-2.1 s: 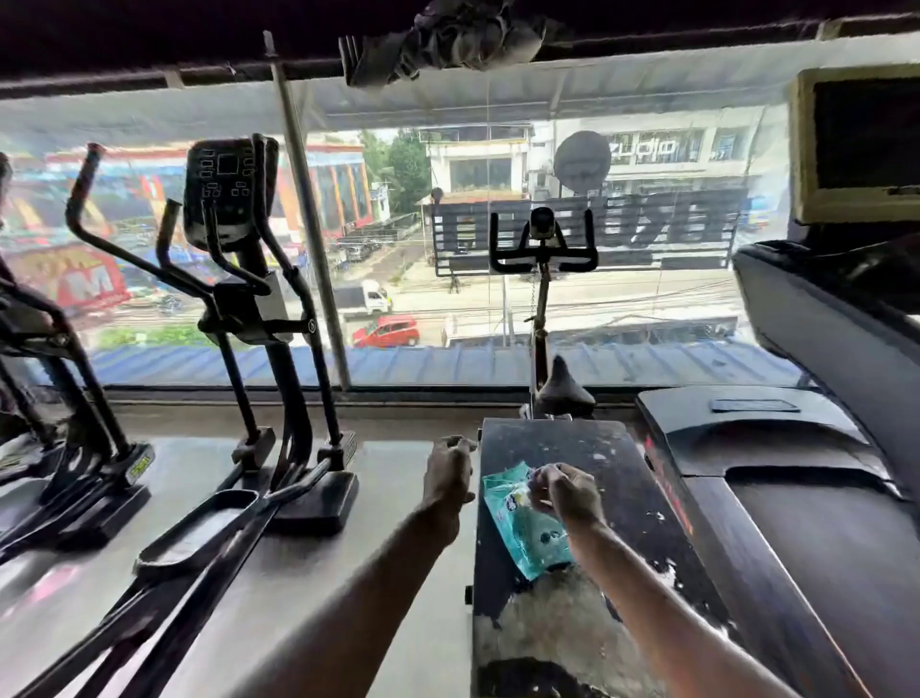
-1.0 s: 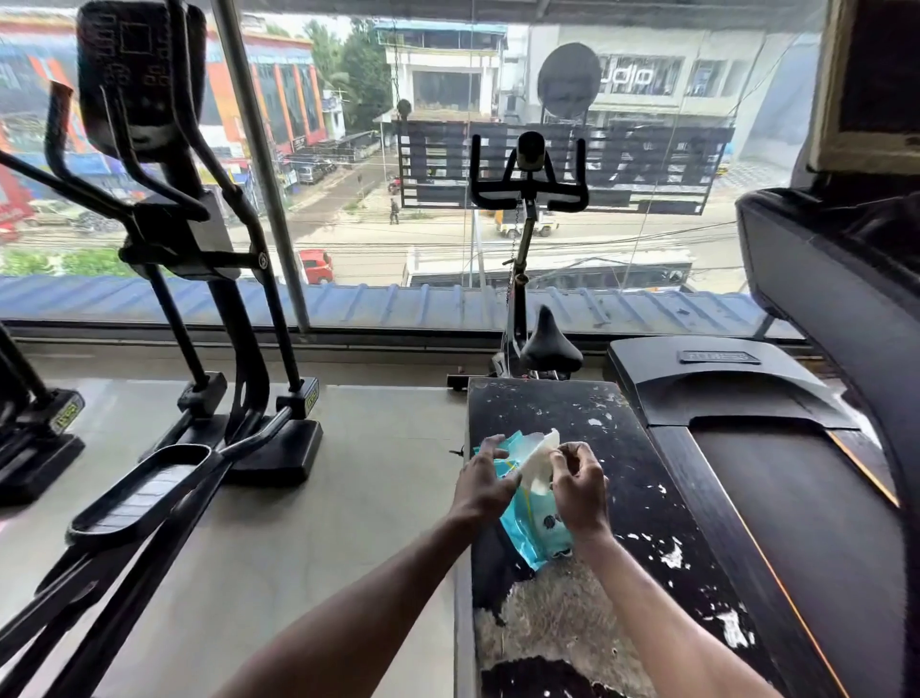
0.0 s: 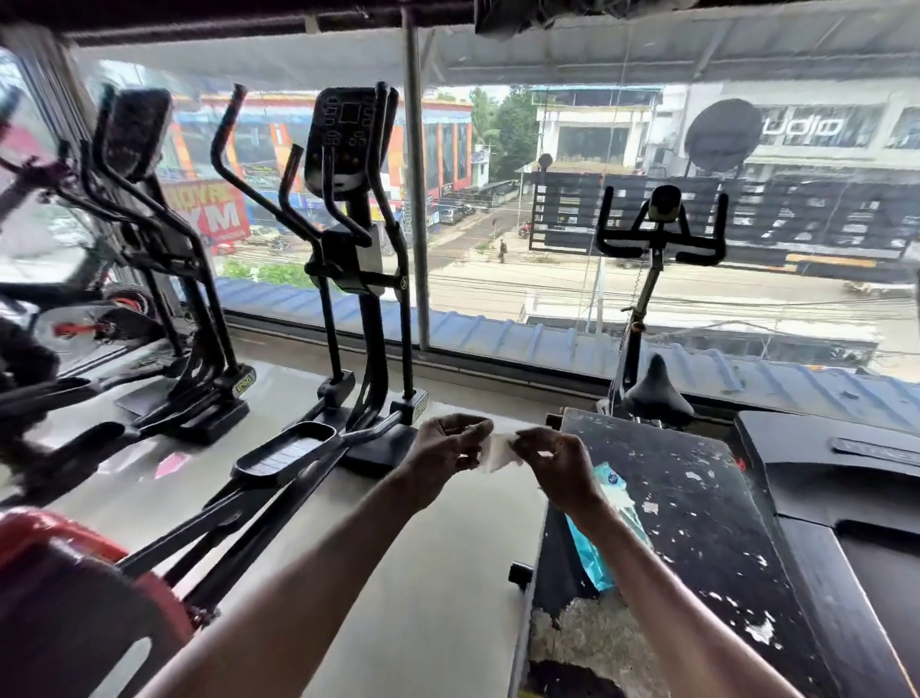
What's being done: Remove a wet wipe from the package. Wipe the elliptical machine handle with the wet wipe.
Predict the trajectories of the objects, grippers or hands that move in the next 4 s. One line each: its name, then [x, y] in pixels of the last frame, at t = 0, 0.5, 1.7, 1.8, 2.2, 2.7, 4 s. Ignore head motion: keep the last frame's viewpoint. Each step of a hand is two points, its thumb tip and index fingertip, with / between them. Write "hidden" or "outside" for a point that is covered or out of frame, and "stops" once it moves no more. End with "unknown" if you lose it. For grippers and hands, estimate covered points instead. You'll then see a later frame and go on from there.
white wet wipe: [500, 452] [405, 424] [328, 306] [335, 296] [362, 272] [364, 269] [360, 253]
left hand: [487, 432]/[489, 430] [388, 406]/[388, 411] [318, 295]/[318, 288] [331, 286]/[326, 279] [353, 269]/[354, 267] [363, 255]/[365, 256] [350, 241]/[347, 225]
right hand: [508, 440]/[507, 441] [418, 403]/[421, 400] [336, 301]/[340, 295] [342, 287]/[345, 282] [356, 261]/[357, 253] [371, 255]/[380, 239] [358, 238]/[369, 229]

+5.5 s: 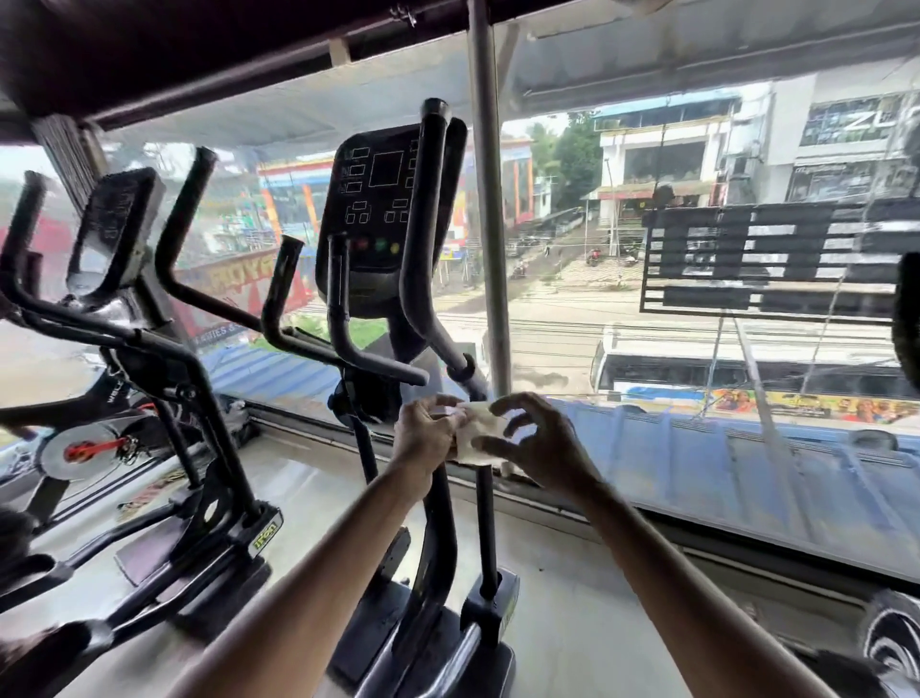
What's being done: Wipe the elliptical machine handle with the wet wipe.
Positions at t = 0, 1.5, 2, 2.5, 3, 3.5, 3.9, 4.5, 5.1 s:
white wet wipe: [479, 433] [466, 337] [468, 359] [454, 340] [458, 345] [443, 337] [460, 347] [462, 339] [448, 339]
left hand: [467, 411]/[466, 408] [434, 326]/[395, 308] [439, 318]/[429, 320] [433, 312]/[429, 320] [426, 317]/[428, 318] [431, 313]/[427, 313] [433, 311]/[430, 309] [427, 301]/[402, 295] [424, 304]/[402, 298]
right hand: [477, 443]/[493, 418] [472, 342]/[469, 337] [472, 369]/[468, 353] [466, 356]/[459, 342] [468, 360]/[462, 342] [456, 359]/[452, 337] [466, 364]/[464, 348] [463, 355]/[460, 336] [463, 361]/[456, 339]

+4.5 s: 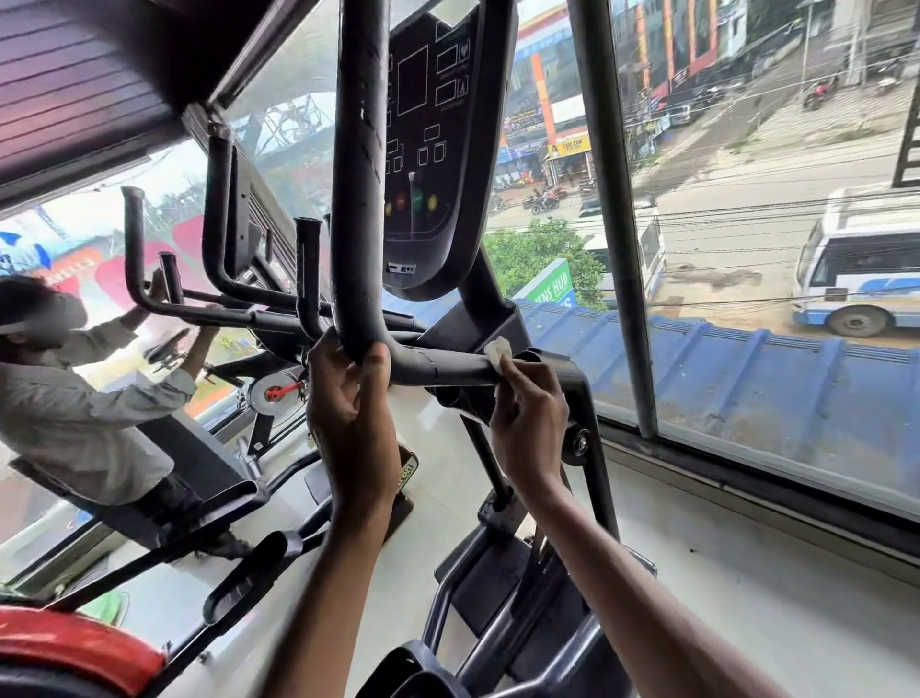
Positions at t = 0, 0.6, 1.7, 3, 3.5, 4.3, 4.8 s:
white wet wipe: [497, 354] [473, 358] [438, 350] [412, 343] [375, 280] [368, 211] [367, 113]
left hand: [373, 349]/[358, 327] [371, 353]/[359, 331] [376, 353]/[369, 332] [356, 353]/[364, 340] [345, 348]/[365, 336] [344, 291]/[334, 245] [337, 203]/[330, 167]
right hand: [500, 380]/[495, 349] [499, 389]/[485, 358] [461, 407]/[454, 346] [422, 375]/[422, 359] [388, 310]/[383, 300] [371, 223]/[377, 215] [376, 142]/[378, 130]

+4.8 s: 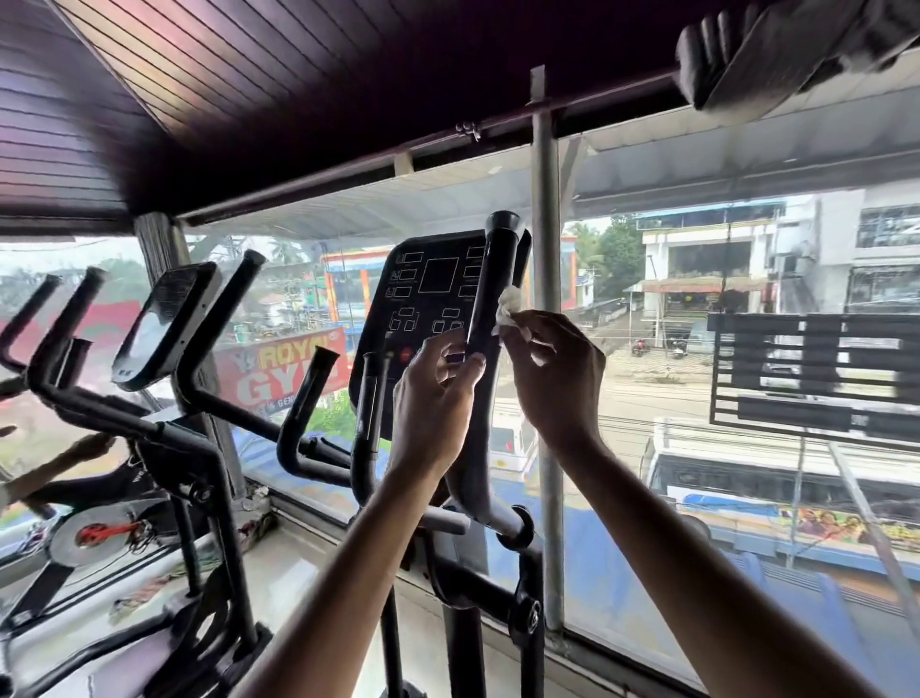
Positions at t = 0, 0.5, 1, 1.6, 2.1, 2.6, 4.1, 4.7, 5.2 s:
white wet wipe: [509, 308] [512, 241] [486, 221] [480, 230] [472, 272] [477, 250] [467, 329] [464, 350] [462, 341]
left hand: [475, 357]/[470, 332] [478, 336]/[477, 323] [480, 339]/[477, 319] [486, 370]/[480, 349] [514, 402]/[487, 355] [493, 396]/[493, 369] [463, 420]/[479, 404] [460, 423]/[480, 411] [459, 431]/[479, 413]
right hand: [511, 326]/[509, 319] [516, 258]/[514, 256] [513, 234]/[500, 216] [518, 233]/[488, 224] [506, 265]/[477, 262] [515, 264]/[484, 253] [503, 317]/[471, 319] [491, 341]/[457, 343] [503, 341]/[473, 330]

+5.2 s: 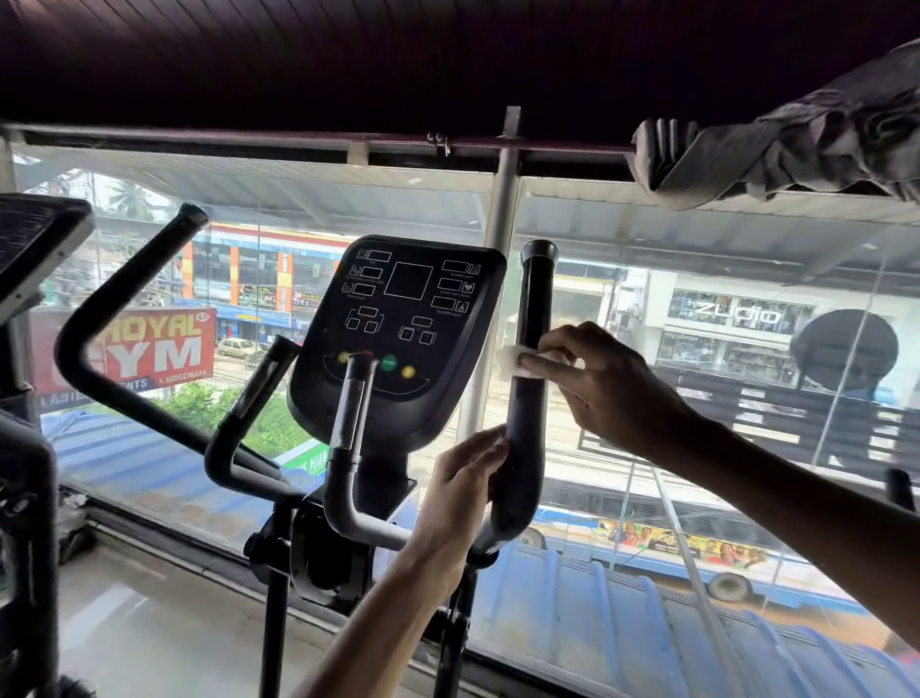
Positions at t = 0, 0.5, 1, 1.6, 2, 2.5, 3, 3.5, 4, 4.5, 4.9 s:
white wet wipe: [513, 360] [515, 274] [515, 341] [503, 433] [500, 456] [516, 428] [530, 326] [512, 459] [505, 436] [510, 534] [506, 620]
left hand: [503, 450]/[519, 433] [502, 447]/[520, 429] [499, 453]/[520, 433] [487, 479]/[517, 479] [481, 503]/[509, 497] [479, 507]/[508, 487] [475, 511]/[512, 485] [484, 500]/[513, 490] [485, 513]/[506, 491] [482, 536]/[482, 506] [495, 597]/[479, 610]
right hand: [557, 367]/[528, 351] [539, 275]/[523, 266] [545, 344]/[521, 336] [538, 426]/[512, 427] [535, 442]/[507, 443] [558, 430]/[533, 420] [562, 344]/[540, 323] [554, 472]/[530, 454] [540, 447]/[518, 432] [541, 536]/[525, 530] [521, 608]/[514, 605]

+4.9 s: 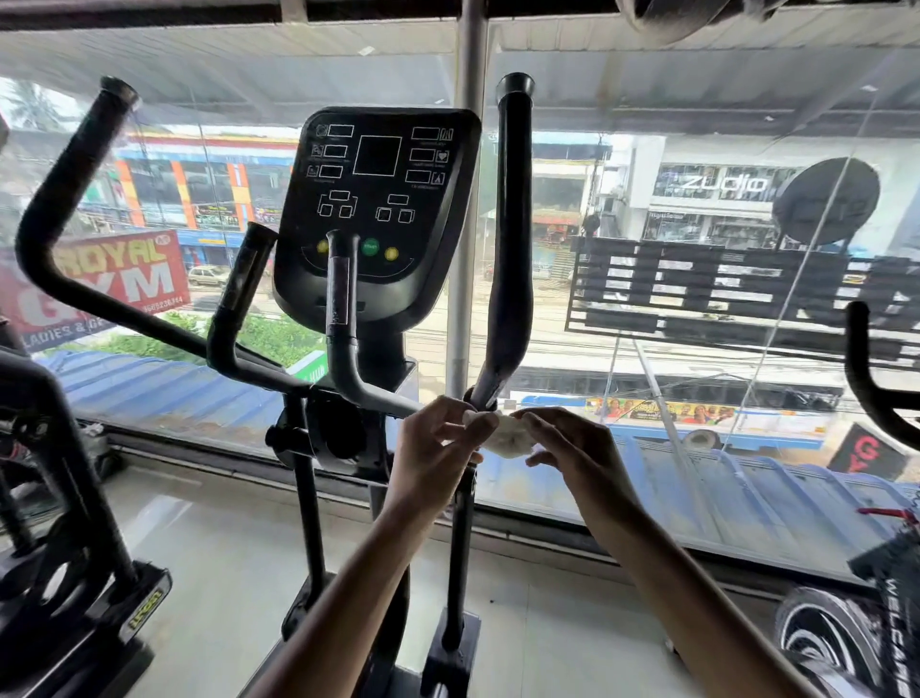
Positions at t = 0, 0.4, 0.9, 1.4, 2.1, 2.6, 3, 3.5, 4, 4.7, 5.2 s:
white wet wipe: [506, 435] [514, 444] [530, 497] [520, 518] [491, 503] [489, 472] [496, 466] [494, 452] [495, 428] [536, 337] [525, 334]
left hand: [495, 418]/[483, 430] [518, 455]/[506, 431] [526, 466]/[521, 459] [506, 486]/[514, 468] [468, 469]/[477, 456] [476, 463]/[458, 408] [478, 478]/[471, 415] [476, 473]/[486, 431] [476, 421]/[476, 412] [455, 332]/[473, 317] [497, 303]/[511, 315]
right hand: [519, 426]/[513, 423] [528, 450]/[532, 446] [543, 459]/[541, 463] [533, 489]/[537, 472] [494, 481]/[520, 451] [487, 476]/[530, 429] [507, 468]/[541, 435] [500, 469]/[508, 435] [521, 424]/[542, 414] [528, 345]/[539, 336] [519, 344]/[528, 333]

